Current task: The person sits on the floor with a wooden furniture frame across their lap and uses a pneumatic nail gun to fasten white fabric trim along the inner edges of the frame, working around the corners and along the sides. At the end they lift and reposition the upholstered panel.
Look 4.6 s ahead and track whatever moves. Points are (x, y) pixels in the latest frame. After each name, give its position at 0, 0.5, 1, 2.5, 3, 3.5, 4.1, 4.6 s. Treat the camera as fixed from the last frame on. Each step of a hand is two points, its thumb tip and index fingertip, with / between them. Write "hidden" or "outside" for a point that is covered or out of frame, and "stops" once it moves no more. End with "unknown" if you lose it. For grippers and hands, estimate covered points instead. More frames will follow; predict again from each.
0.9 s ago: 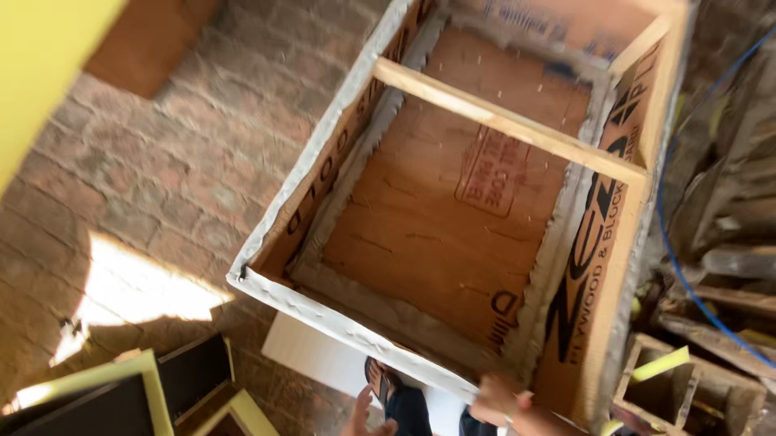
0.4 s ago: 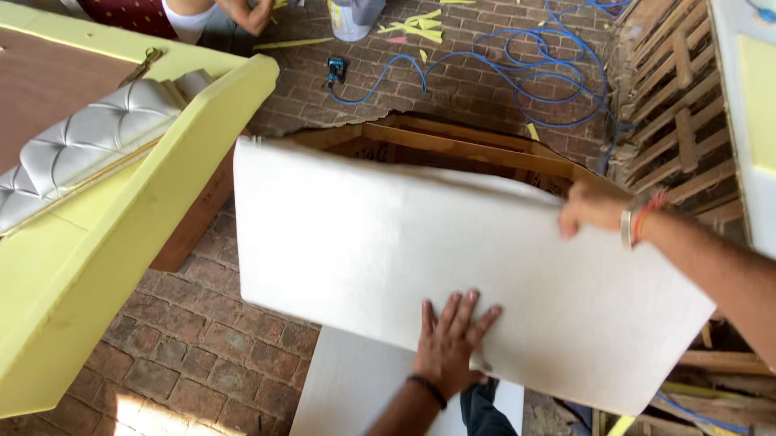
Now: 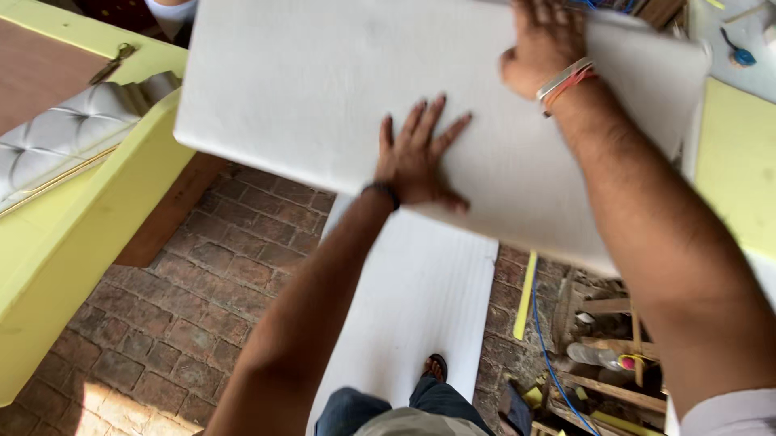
white tufted upholstered panel with wooden frame: (436, 121) (450, 61) (455, 39) (463, 55) outside (467, 26) (407, 11) (430, 80)
left hand: (460, 217)/(465, 115) (548, 38)/outside (552, 37)/outside unknown
right hand: (498, 65)/(501, 20) (581, 119)/(617, 55) (623, 65)/(670, 3) (545, 112)/(591, 108) outside (621, 53)/(679, 16) (462, 102)/(499, 72) (592, 99)/(604, 89)

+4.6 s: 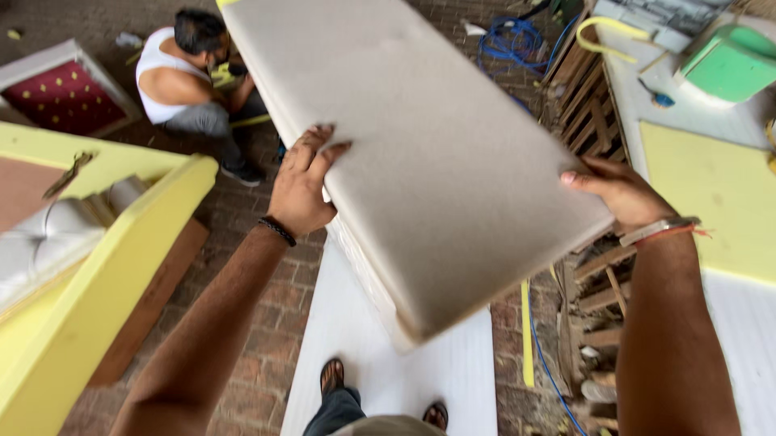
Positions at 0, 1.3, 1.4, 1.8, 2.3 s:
white tufted upholstered panel with wooden frame: (406, 176) (267, 209) (266, 209) (243, 217) (261, 210)
left hand: (350, 204)/(349, 152) (146, 205)/(157, 198) (138, 191)/(154, 185) (66, 301)/(92, 284) (88, 272)/(108, 259)
right hand: (560, 176)/(566, 161) (388, 154)/(397, 132) (383, 159)/(390, 135) (271, 235)/(261, 198) (270, 205)/(272, 160)

